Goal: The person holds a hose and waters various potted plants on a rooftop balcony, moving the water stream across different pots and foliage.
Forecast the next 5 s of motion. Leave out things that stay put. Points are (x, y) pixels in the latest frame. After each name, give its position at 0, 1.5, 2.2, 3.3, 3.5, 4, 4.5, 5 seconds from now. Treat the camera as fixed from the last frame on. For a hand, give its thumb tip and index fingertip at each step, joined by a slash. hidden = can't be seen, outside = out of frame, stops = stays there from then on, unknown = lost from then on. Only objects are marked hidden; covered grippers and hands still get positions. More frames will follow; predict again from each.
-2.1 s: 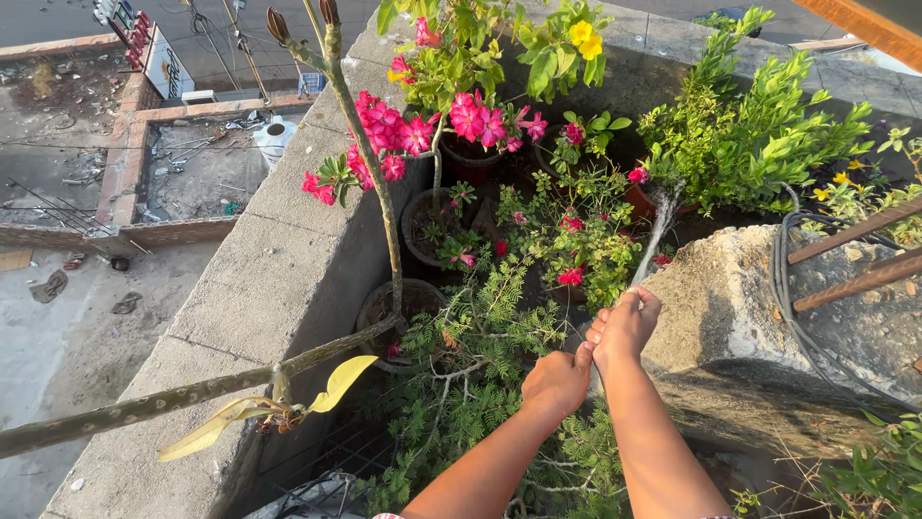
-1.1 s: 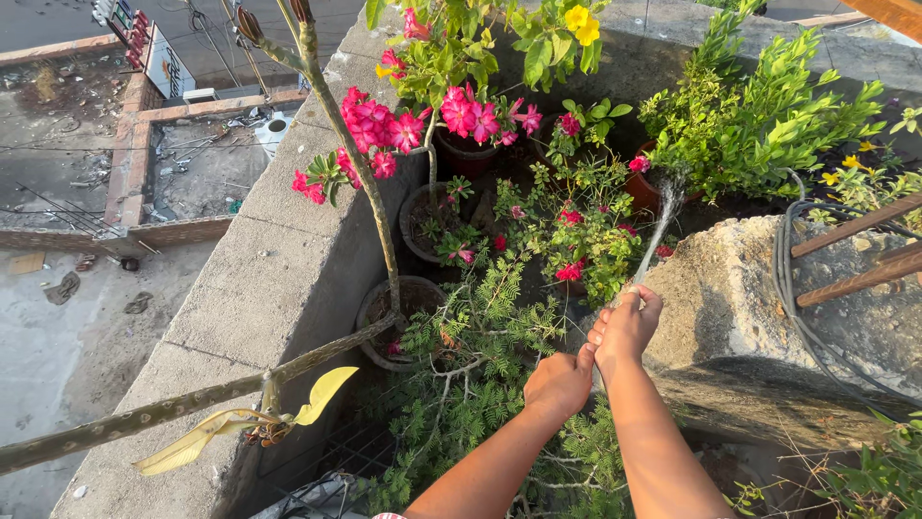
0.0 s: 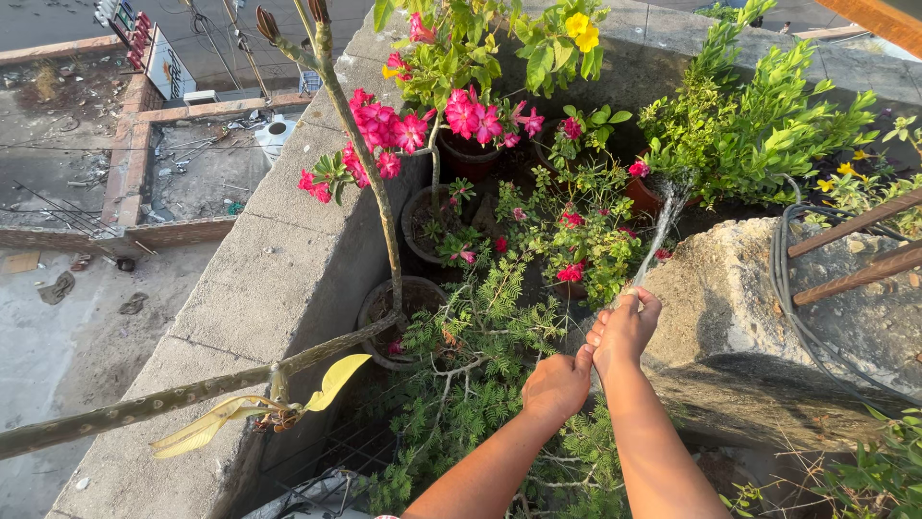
garden hose: (595, 347) (596, 349) (591, 358) (558, 399) (556, 402) (558, 406) (537, 431) (527, 447)
right hand: (635, 294)/(632, 293) (635, 295)/(633, 294) (622, 304)/(625, 300) (584, 342)/(584, 340) (581, 346)/(583, 342) (592, 349)/(593, 345) (573, 372)/(577, 369) (563, 391)/(565, 385)

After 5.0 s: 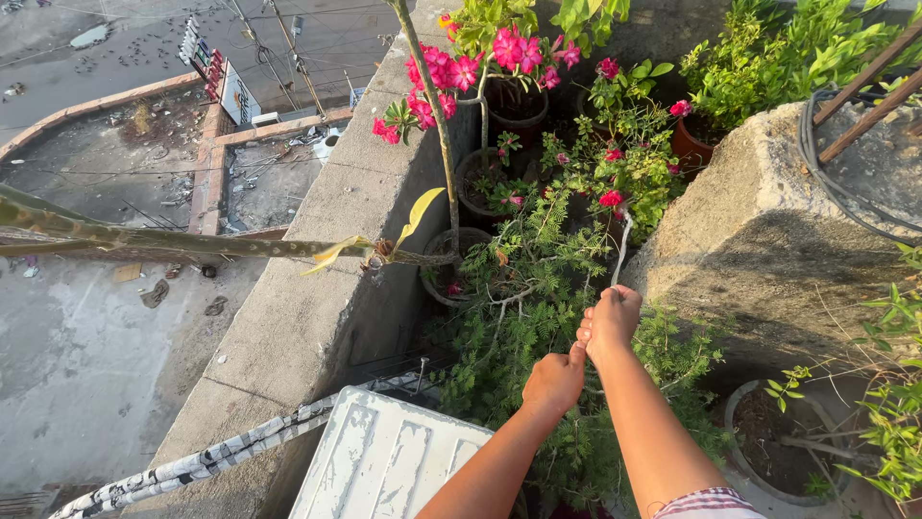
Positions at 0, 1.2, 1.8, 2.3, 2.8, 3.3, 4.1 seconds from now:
right hand: (611, 294)/(613, 291) (624, 280)/(627, 276) (616, 280)/(620, 278) (616, 282)/(619, 279) (615, 282)/(617, 279) (618, 279)/(619, 278) (617, 292)/(620, 293)

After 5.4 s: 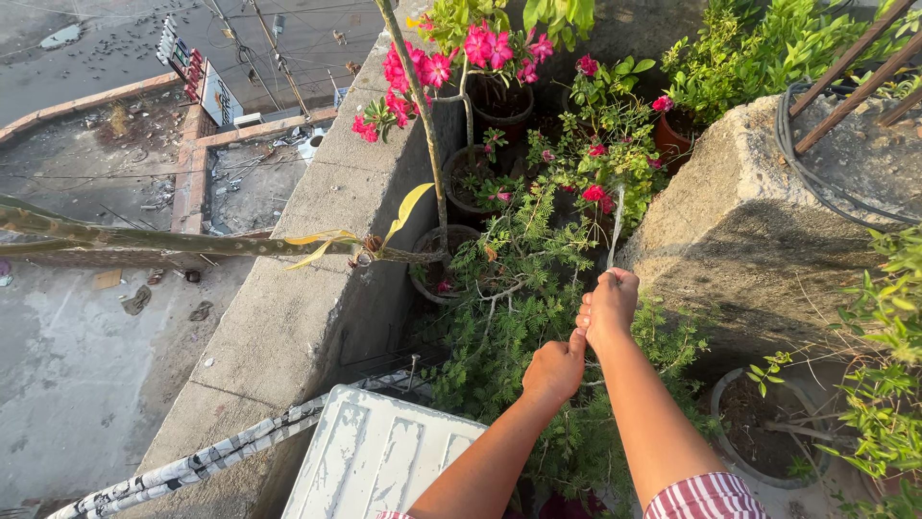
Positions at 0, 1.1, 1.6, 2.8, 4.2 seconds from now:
garden hose: (582, 330) (581, 329) (581, 330) (613, 297) (610, 295)
left hand: (580, 330)/(575, 362) (579, 330)/(576, 363) (579, 329)/(576, 360) (615, 294)/(608, 327) (610, 290)/(605, 324)
right hand: (607, 281)/(610, 275) (608, 278)/(611, 274) (610, 278)/(610, 275) (629, 254)/(636, 252) (631, 254)/(637, 250)

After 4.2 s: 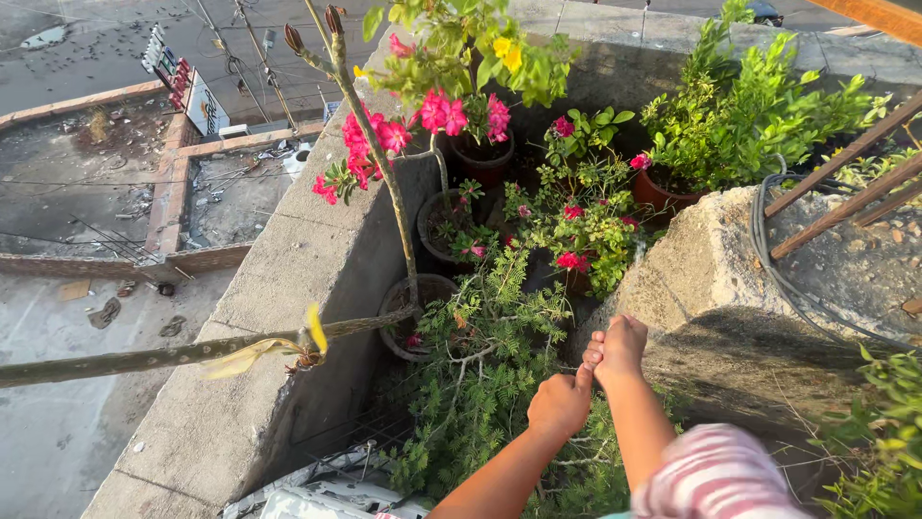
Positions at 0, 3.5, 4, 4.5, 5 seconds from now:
garden hose: (589, 368) (605, 378) (578, 396) (595, 338) (603, 347)
left hand: (588, 366)/(583, 399) (548, 488)/(578, 457) (576, 313)/(566, 322) (595, 338)/(590, 375) (606, 343)/(601, 379)
right hand: (612, 323)/(619, 319) (618, 312)/(621, 310) (611, 313)/(612, 315) (610, 298)/(613, 301) (621, 300)/(628, 301)

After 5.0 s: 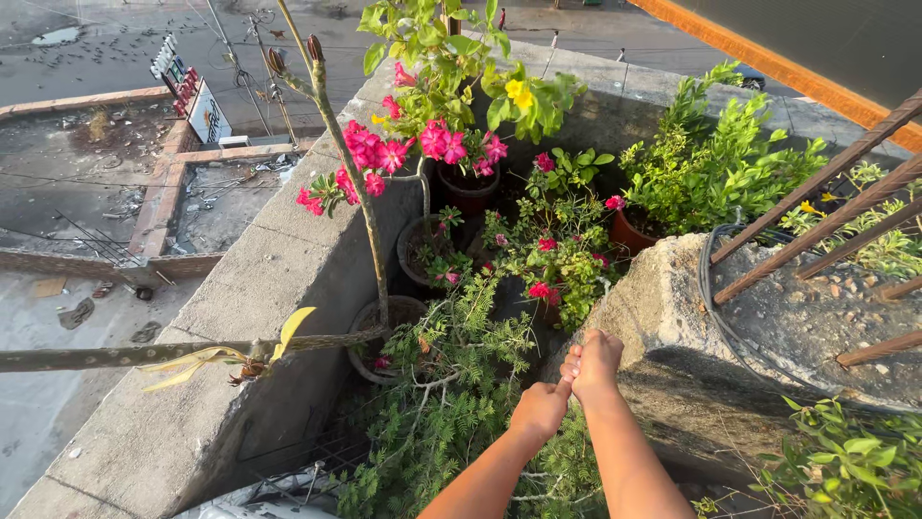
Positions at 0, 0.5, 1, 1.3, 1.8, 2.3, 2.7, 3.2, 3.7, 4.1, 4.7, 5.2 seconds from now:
garden hose: (568, 381) (568, 385) (569, 387) (569, 388) (566, 388) (565, 388) (563, 390) (561, 390) (559, 392) (552, 393) (546, 401) (546, 404)
left hand: (569, 377)/(563, 412) (569, 380)/(562, 413) (569, 382)/(561, 415) (568, 385)/(561, 416) (566, 386)/(559, 415) (563, 386)/(557, 413) (562, 385)/(556, 416) (561, 384)/(553, 417) (558, 387)/(552, 418) (552, 388)/(545, 418) (548, 397)/(540, 424) (548, 399)/(539, 433)
right hand: (588, 334)/(594, 336) (592, 339)/(594, 336) (590, 341)/(595, 337) (589, 347)/(592, 346) (587, 347)/(590, 346) (585, 344)/(590, 346) (585, 345)/(589, 346) (584, 345)/(589, 343) (581, 347)/(586, 343) (575, 346)/(581, 346) stops

